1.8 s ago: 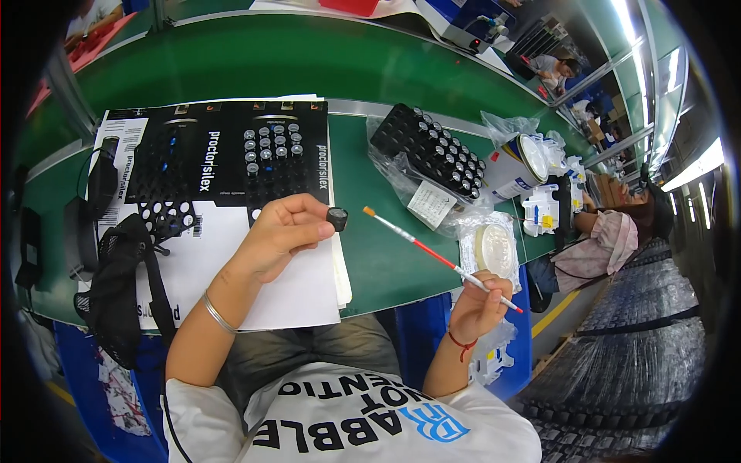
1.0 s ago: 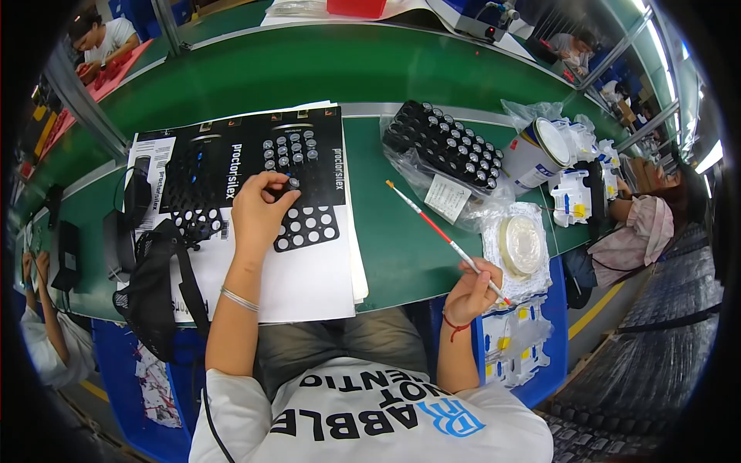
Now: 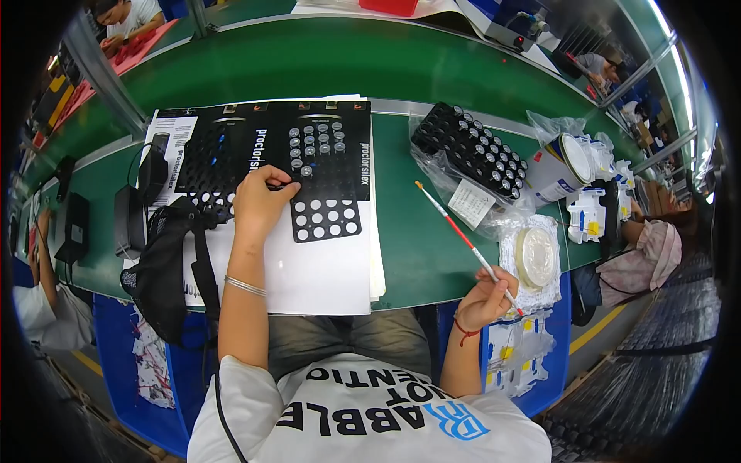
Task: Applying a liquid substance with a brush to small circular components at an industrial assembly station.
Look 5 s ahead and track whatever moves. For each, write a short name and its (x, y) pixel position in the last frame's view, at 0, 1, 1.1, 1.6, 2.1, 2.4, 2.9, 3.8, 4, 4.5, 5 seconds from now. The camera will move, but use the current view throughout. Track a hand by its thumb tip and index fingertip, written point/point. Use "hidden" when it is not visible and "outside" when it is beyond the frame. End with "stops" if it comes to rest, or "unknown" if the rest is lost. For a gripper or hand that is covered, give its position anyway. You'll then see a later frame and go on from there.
small round black knob: (295, 177) (303, 173) (303, 174) (331, 176) (342, 159) stops
small round black knob: (296, 164) (296, 164) (296, 164) hidden hidden hidden hidden (296, 164) (295, 165) (325, 160) (326, 159)
left hand: (295, 189)/(283, 183) (308, 181)/(292, 180) (307, 182)/(292, 180) (331, 185)/(318, 179) (340, 166)/(329, 160) (342, 168)/(329, 161) (341, 167)/(329, 159) (295, 176)/(279, 165) (297, 173)/(282, 164) (328, 169)/(315, 160) (333, 167)/(323, 161)

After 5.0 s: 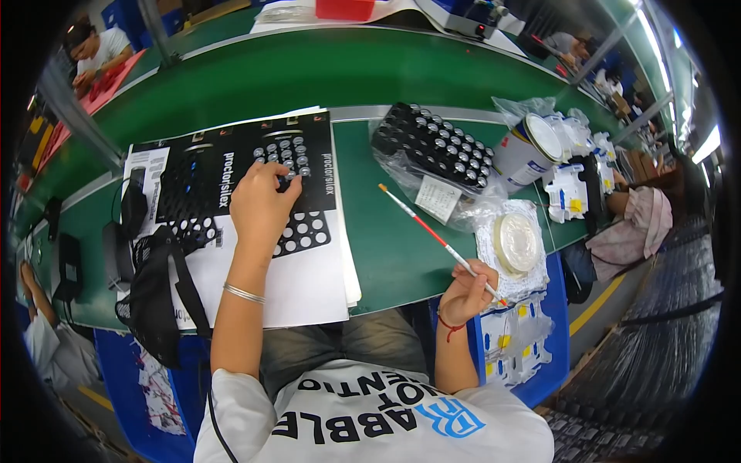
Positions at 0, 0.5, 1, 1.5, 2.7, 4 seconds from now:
red and white paintbrush: (441, 242) (489, 263) (521, 269) (517, 270) (518, 252) (540, 258)
left hand: (296, 182)/(286, 177) (422, 161)/(416, 157) (435, 185)/(435, 180) (427, 197)/(426, 191) (440, 207)/(437, 206) (429, 155)/(418, 148)
right hand: (487, 276)/(477, 266) (530, 302)/(522, 294) (551, 311)/(544, 305) (547, 310)/(540, 303) (551, 302)/(542, 293) (563, 307)/(557, 298)

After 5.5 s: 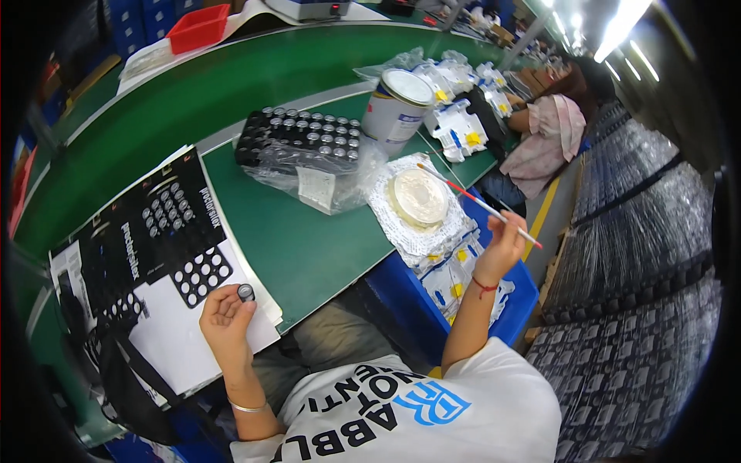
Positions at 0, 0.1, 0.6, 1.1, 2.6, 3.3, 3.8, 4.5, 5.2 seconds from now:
red and white paintbrush: (479, 204) (467, 203) (347, 269) (343, 271) (342, 241) (338, 237) (344, 237) (374, 235) (442, 236)
small round black knob: (245, 293) (243, 292) (240, 291) (238, 291) (192, 275) (168, 232) stops
left hand: (253, 304)/(235, 288) (250, 304)/(234, 289) (248, 299)/(240, 287) (246, 297)/(239, 286) (202, 282)/(195, 264) (177, 237)/(164, 236) (172, 241)/(161, 240) (251, 145)/(242, 140) (274, 127)/(261, 119)
right hand: (514, 219)/(504, 214) (512, 226)/(502, 220) (420, 255)/(402, 258) (412, 259)/(396, 260) (406, 242)/(392, 242) (399, 240)/(384, 241) (406, 240)/(392, 241) (435, 241)/(423, 240) (491, 251)/(477, 248)

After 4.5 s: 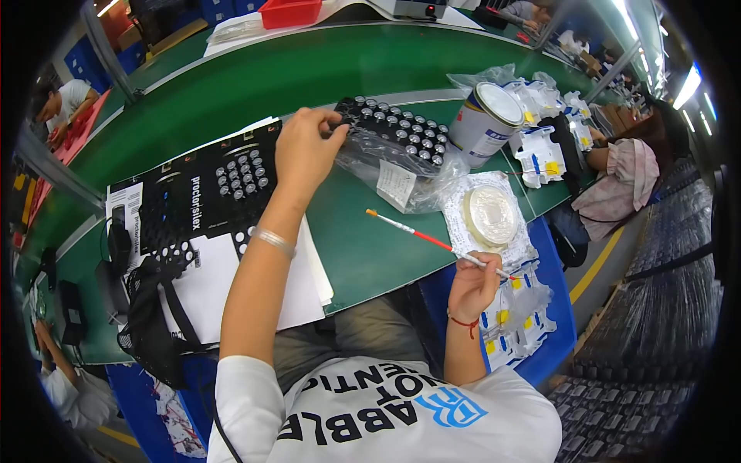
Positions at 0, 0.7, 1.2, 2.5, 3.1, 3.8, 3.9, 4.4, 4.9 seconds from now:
red and white paintbrush: (440, 243) (503, 260) (537, 257) (378, 268) (376, 264) (375, 263) (376, 259) (390, 239) (391, 239)
small round black knob: hidden (348, 114) (289, 250) (277, 268) (271, 266) (270, 266) (266, 264) (220, 203) (227, 202)
left hand: (338, 131)/(330, 124) (364, 118)/(351, 108) (287, 259)/(275, 246) (281, 276)/(275, 262) (274, 275)/(271, 262) (272, 275)/(270, 259) (269, 273)/(267, 258) (227, 209)/(220, 203) (232, 209)/(222, 204)
right hand: (495, 263)/(484, 259) (545, 286)/(533, 279) (561, 271)/(551, 268) (445, 267)/(430, 264) (440, 266)/(427, 266) (437, 262)/(423, 260) (438, 261)/(425, 259) (450, 252)/(437, 250) (451, 252)/(437, 249)

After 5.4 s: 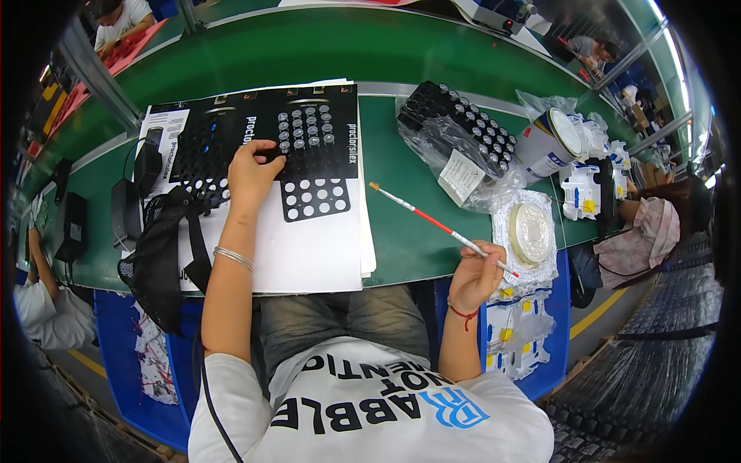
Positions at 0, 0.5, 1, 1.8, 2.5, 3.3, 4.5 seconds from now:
red and white paintbrush: (443, 228) (444, 230) (445, 230) (443, 228) (444, 228) (485, 257) (569, 259)
small round black knob: hidden hidden hidden hidden hidden (411, 91) (306, 237)
left hand: (279, 159)/(270, 148) (277, 157)/(265, 148) (277, 157)/(268, 148) (282, 153)/(273, 149) (279, 150)/(273, 149) (424, 98)/(416, 84) (311, 247)/(308, 226)
right hand: (498, 255)/(485, 249) (498, 257)/(486, 250) (498, 257)/(485, 250) (498, 256)/(486, 248) (499, 256)/(487, 248) (543, 291)/(534, 287) (577, 265)/(573, 265)

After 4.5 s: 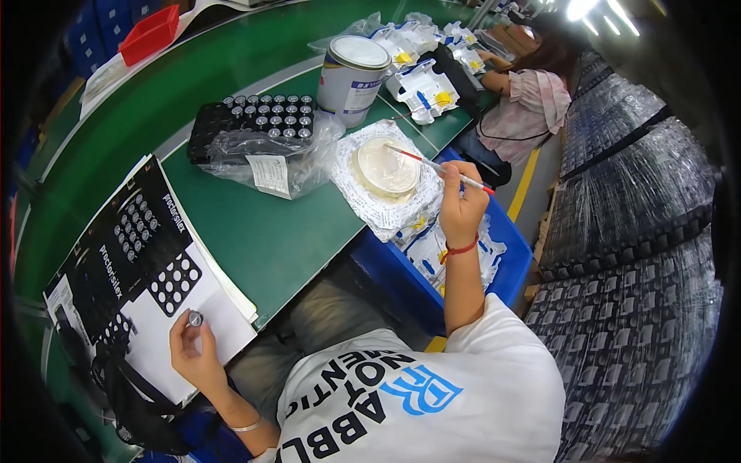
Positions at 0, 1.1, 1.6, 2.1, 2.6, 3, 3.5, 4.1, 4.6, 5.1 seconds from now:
red and white paintbrush: (440, 169) (278, 268) (275, 270) (282, 263) (271, 277) (274, 276) (291, 220) (296, 213) (296, 214) hidden
small round black knob: (195, 319) (200, 315) (197, 317) (194, 313) (196, 313) (199, 318) (181, 302) (164, 231) stops
left hand: (204, 324)/(189, 310) (205, 324)/(196, 315) (199, 327)/(194, 316) (197, 324)/(190, 312) (199, 325)/(191, 313) (202, 329)/(193, 316) (183, 311)/(175, 296) (168, 236)/(158, 235) stops
right hand: (452, 169)/(448, 171) (336, 235)/(323, 244) (328, 242)/(317, 245) (344, 234)/(329, 238) (327, 246)/(314, 251) (327, 246)/(316, 252) (356, 209)/(341, 211) (362, 208)/(347, 209) (362, 209)/(348, 210) unknown

